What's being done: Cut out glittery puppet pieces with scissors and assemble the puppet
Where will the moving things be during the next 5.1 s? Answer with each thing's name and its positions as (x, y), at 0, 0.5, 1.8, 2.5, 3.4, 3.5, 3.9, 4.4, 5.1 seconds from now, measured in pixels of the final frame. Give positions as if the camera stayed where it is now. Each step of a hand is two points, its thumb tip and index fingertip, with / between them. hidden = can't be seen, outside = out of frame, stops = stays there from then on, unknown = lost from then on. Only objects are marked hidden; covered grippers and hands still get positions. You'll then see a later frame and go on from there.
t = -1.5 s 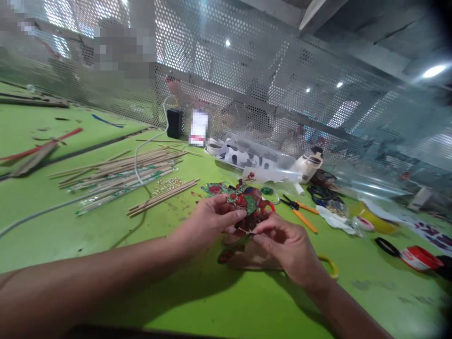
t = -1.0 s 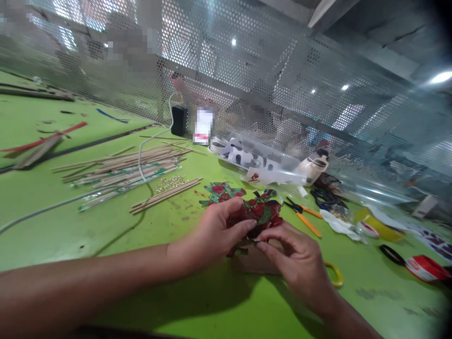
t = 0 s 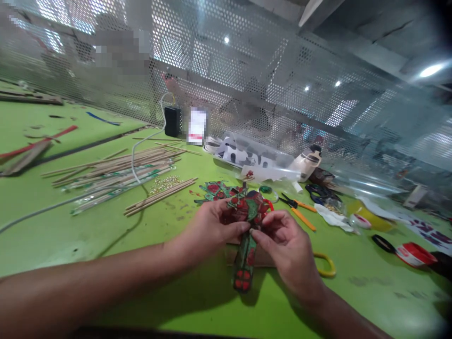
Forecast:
left hand: (258, 229)/(253, 222) (254, 224)/(247, 207) (254, 227)/(246, 227) (257, 225)/(249, 229) unknown
right hand: (253, 230)/(265, 227) (244, 239)/(247, 220) (253, 221)/(251, 224) (251, 225)/(251, 232) (254, 230)/(252, 235) (254, 229)/(252, 235) (253, 233)/(247, 237) (255, 233)/(249, 234) (254, 229)/(254, 239)

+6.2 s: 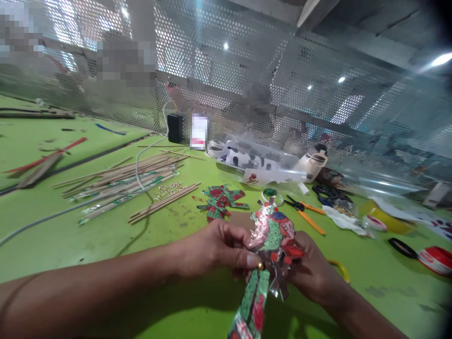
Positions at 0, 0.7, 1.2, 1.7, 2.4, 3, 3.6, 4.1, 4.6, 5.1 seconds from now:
red and green jointed puppet: (266, 258) (266, 254) (263, 245) (261, 244) (257, 237) (258, 240) (256, 238) (256, 240) (260, 257) (257, 246)
left hand: (267, 266)/(259, 271) (269, 259)/(264, 263) (268, 255)/(264, 258) (271, 254)/(269, 256) (256, 247)/(256, 250) (269, 252)/(263, 256) (273, 257)/(261, 256) (264, 248)/(255, 246) (265, 269)/(246, 266) (261, 258)/(248, 255)
right hand: (273, 275)/(253, 259) (280, 277)/(250, 231) (264, 254)/(248, 235) (258, 251)/(246, 231) (255, 244)/(248, 234) (255, 243)/(249, 228) (256, 239)/(251, 230) (260, 248)/(249, 231) (264, 268)/(244, 237) (259, 254)/(248, 235)

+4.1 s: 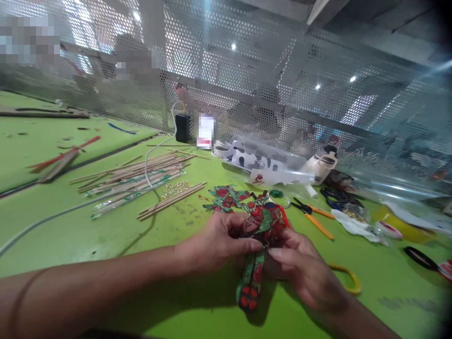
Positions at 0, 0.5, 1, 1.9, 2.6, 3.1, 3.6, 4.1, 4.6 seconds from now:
red and green jointed puppet: (263, 241) (267, 259) (264, 248) (264, 247) (257, 233) (255, 229) stops
left hand: (272, 250)/(262, 247) (272, 271)/(253, 267) (269, 260)/(254, 256) (274, 264)/(259, 255) (260, 241)/(257, 240) (252, 233)/(248, 237) (252, 233)/(250, 237) (251, 232)/(248, 238) (249, 232)/(245, 238)
right hand: (267, 250)/(255, 231) (271, 271)/(251, 238) (265, 255)/(254, 236) (266, 253)/(255, 240) (272, 245)/(262, 239) (270, 246)/(260, 236) stops

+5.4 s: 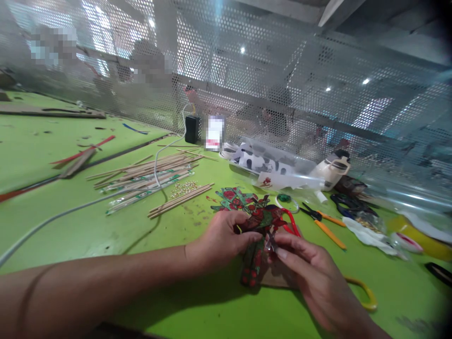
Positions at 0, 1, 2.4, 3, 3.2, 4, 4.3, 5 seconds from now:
red and green jointed puppet: (263, 231) (263, 234) (265, 242) (264, 240) (265, 242) (263, 251) (265, 254) (263, 240)
left hand: (258, 238)/(251, 244) (259, 237)/(254, 243) (261, 247)/(259, 253) (266, 246)/(280, 247) (269, 246)/(281, 247) (259, 245)/(252, 262) (263, 249)/(255, 265) (261, 245)/(262, 254)
right hand: (276, 249)/(268, 241) (275, 248)/(267, 239) (264, 258)/(269, 252) (264, 256)/(264, 249) (262, 259)/(264, 250) (258, 264)/(263, 257) (266, 260)/(269, 257) (268, 251)/(265, 249)

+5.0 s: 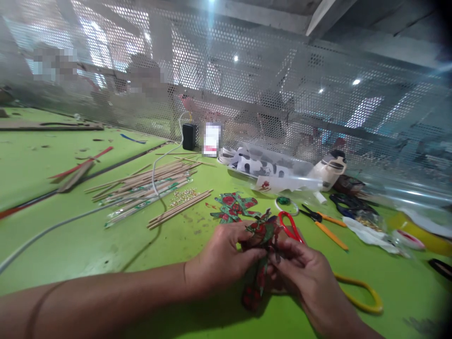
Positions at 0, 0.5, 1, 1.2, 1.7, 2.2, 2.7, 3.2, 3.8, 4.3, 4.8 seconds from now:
left hand: (263, 251)/(264, 260) (263, 253)/(256, 262) (265, 254)/(255, 264) (262, 253)/(256, 263) (264, 253)/(266, 262) (267, 254)/(267, 264) (267, 248)/(278, 253) (267, 252)/(282, 252) (265, 252)/(284, 251) (268, 256)/(276, 259) unknown

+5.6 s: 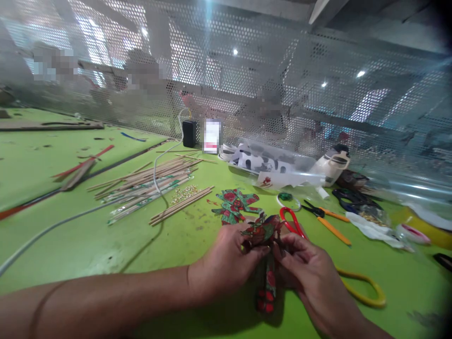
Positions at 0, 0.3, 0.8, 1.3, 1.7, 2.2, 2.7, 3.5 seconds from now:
left hand: (267, 247)/(279, 254) (265, 244)/(274, 250) (262, 245)/(273, 254) (258, 243)/(267, 247) (260, 240)/(277, 236) (260, 243)/(272, 248) (261, 244)/(267, 255) (262, 243)/(273, 249)
right hand: (274, 253)/(271, 249) (273, 249)/(271, 243) (270, 253)/(268, 243) (269, 252)/(269, 243) (272, 250)/(272, 239) (268, 252)/(270, 243) (267, 255)/(268, 246) (268, 252)/(267, 246)

